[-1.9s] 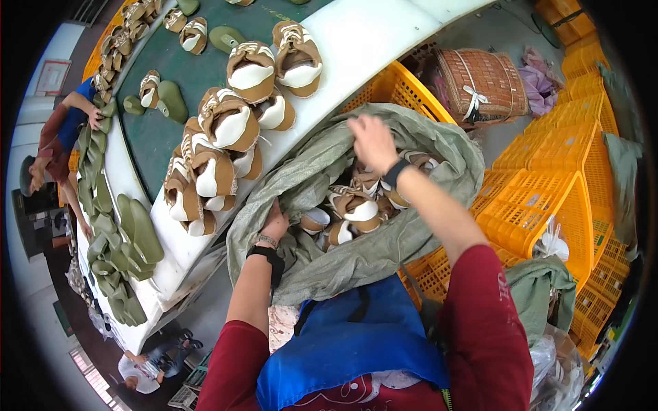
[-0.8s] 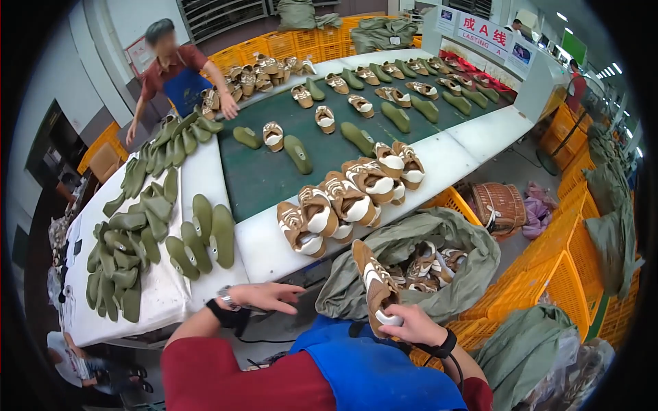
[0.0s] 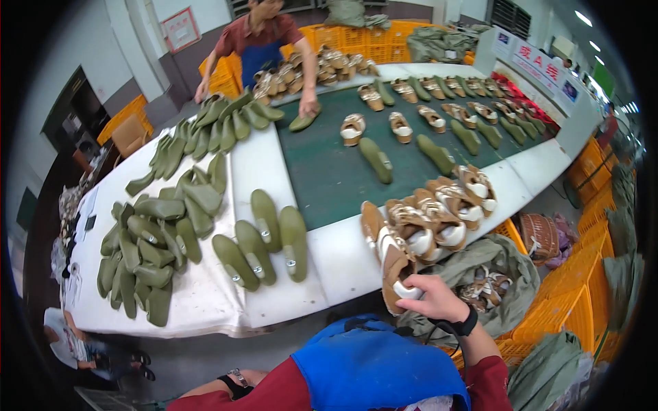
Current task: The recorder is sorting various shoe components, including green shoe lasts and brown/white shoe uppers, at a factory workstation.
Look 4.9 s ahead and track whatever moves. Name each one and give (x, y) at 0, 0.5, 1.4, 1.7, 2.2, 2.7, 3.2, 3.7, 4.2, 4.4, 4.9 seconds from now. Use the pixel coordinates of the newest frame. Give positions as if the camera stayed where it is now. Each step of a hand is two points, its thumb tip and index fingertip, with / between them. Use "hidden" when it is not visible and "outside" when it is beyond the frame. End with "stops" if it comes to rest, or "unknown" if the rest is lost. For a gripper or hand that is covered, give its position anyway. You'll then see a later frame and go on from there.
brown and white shoe upper: (391, 257) (314, 226) (270, 214) (284, 182) (272, 236) (217, 236) (250, 211) (270, 185) (275, 170) (273, 175) (261, 166)
brown and white shoe upper: (353, 128) (353, 128) (353, 128) (353, 128) (353, 128) (353, 128) (353, 128) (365, 118) (349, 130) stops
green shoe last: (293, 242) (293, 242) (293, 242) (295, 233) (299, 217) (302, 202) (332, 163) (343, 160) stops
left hand: (277, 378)/(286, 369) (198, 366)/(196, 361) (71, 262)/(69, 240) (302, 230)/(266, 187) (276, 251)/(262, 222) (219, 263)/(199, 245) (247, 251)/(229, 230) (258, 237)/(238, 222) (264, 225)/(243, 213) (262, 229)/(242, 214) (268, 208)/(249, 192)
right hand: (400, 304)/(403, 289) (342, 256)/(348, 241) (325, 268)/(322, 251) (304, 265)/(302, 251) (299, 239)/(295, 221) (309, 232)/(308, 227) (340, 186)/(339, 187) (352, 142)/(353, 142) (353, 147)/(353, 147) (356, 147)/(356, 146) (288, 220)/(280, 211)

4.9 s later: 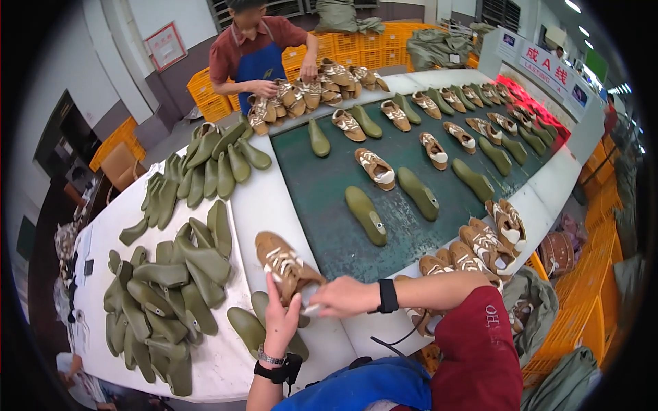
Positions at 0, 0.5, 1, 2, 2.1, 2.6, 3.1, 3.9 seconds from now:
brown and white shoe upper: (288, 270) (324, 193) (331, 191) stops
green shoe last: (264, 306) (264, 306) (266, 309) (349, 300) (340, 299) stops
green shoe last: (277, 329) (277, 329) (277, 329) (323, 318) (314, 330) stops
green shoe last: (248, 330) (248, 330) (255, 337) (295, 337) stops
green shoe last: hidden hidden hidden hidden hidden (211, 274) (225, 284) (204, 324)
left hand: (296, 298)/(268, 277) (282, 343)/(267, 332) (270, 339)/(249, 330) (236, 276)/(222, 264) (219, 289)/(199, 273) (214, 296)/(192, 282) (238, 295)/(217, 275) (197, 315)/(213, 311)
right hand: (323, 311)/(312, 299) (337, 217)/(329, 204) (284, 306)/(277, 295) (323, 334)/(331, 321) (308, 337)/(318, 327) (317, 332)/(326, 329) (330, 330)/(334, 328) (332, 328)/(334, 327)

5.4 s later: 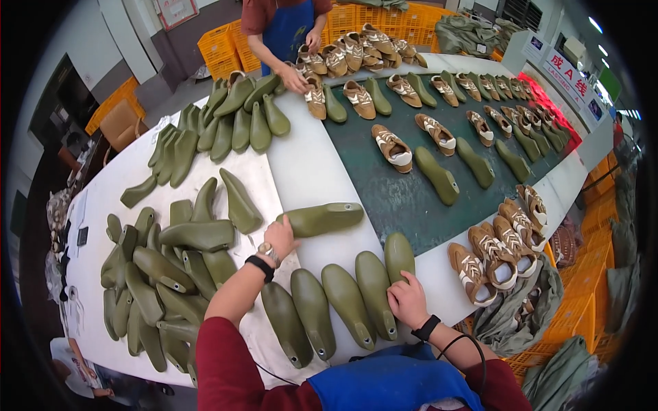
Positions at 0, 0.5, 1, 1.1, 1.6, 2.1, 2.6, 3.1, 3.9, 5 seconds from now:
green shoe last: (321, 219) (320, 192) (292, 158) stops
green shoe last: (240, 202) (240, 202) (245, 207) (265, 215) (315, 235) (323, 216) (334, 213) stops
green shoe last: (197, 235) (197, 235) (197, 235) (197, 235) (197, 235) (197, 235) (210, 234) (285, 233) (310, 224) (310, 224)
green shoe last: (221, 267) (221, 267) (221, 267) (221, 267) (221, 267) (221, 267) (221, 267) (221, 267) (225, 274) (280, 232)
green shoe last: (199, 275) (199, 275) (199, 275) (199, 275) (199, 275) (199, 275) (199, 275) (199, 275) (199, 275) (251, 279)
left hand: (299, 248)/(287, 217) (332, 200)/(323, 179) (258, 212)/(233, 200) (275, 227)/(253, 205) (323, 250)/(324, 218) (334, 225)/(323, 212) (242, 220)/(241, 203) (311, 264)/(328, 250) (235, 287)/(215, 269) (267, 280)/(274, 268)

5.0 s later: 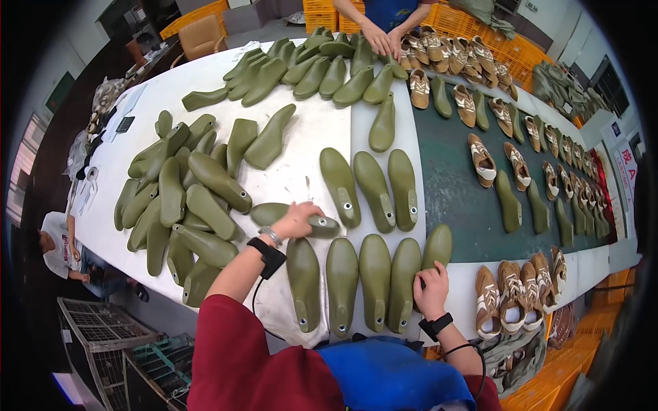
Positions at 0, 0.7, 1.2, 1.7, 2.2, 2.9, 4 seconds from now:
green shoe last: (436, 252) (444, 235) (470, 215) (483, 215) stops
green shoe last: (341, 286) (341, 286) (341, 286) (341, 286) (341, 286) (341, 286) (352, 299)
green shoe last: (294, 219) (316, 208) stops
brown and white shoe upper: (486, 301) (486, 301) (486, 301) (483, 297) (484, 225) (454, 162) (485, 183)
left hand: (308, 226)/(320, 217) (336, 308)/(333, 288) (336, 303)/(332, 286) (332, 300)/(329, 283) (340, 303)/(336, 288) (337, 310)/(332, 294) (351, 300)/(345, 283)
right hand: (419, 279)/(420, 277) (437, 264)/(447, 241) (473, 230)/(474, 217) (481, 337)/(482, 333) (484, 256)/(483, 243) (442, 182)/(442, 177) (395, 315)/(393, 301)

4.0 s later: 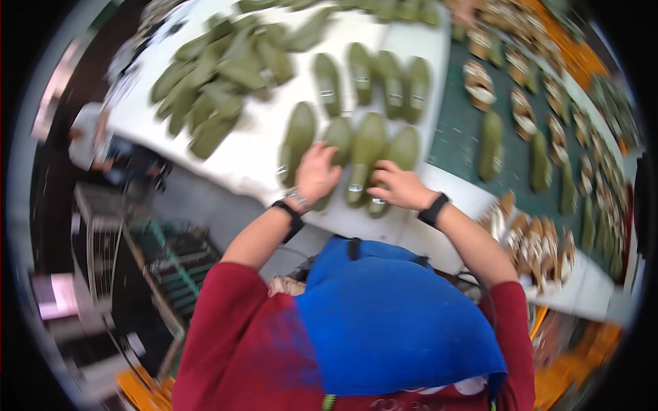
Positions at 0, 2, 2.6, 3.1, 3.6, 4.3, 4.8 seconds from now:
left hand: (335, 168)/(333, 150) (259, 343)/(259, 335) unknown
right hand: (373, 192)/(376, 180) (370, 190)/(374, 182) (237, 277)/(191, 235) (216, 294)/(212, 285) (157, 298)/(186, 321) (267, 148)/(260, 168) (203, 179)/(203, 190)

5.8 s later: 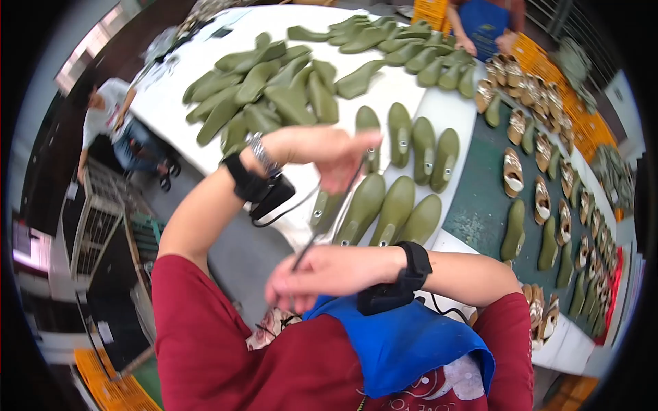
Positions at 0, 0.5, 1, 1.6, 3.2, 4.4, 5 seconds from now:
green shoe last: (419, 222) (419, 222) (419, 222) (427, 228) (505, 203) (501, 187) (495, 195)
brown and white shoe upper: (507, 287) (507, 287) (507, 287) (507, 287) (507, 287) (486, 166) (499, 154)
left hand: (377, 147)/(355, 175) (388, 174)/(387, 170) (413, 229)/(420, 217) (391, 227)/(395, 225) (390, 233)/(393, 229) stops
right hand: (277, 284)/(275, 303) (426, 259)/(413, 252) (439, 285)/(439, 274) (401, 261)/(399, 260) (491, 236)/(492, 236) (496, 176)/(495, 177) (481, 208)/(482, 205)

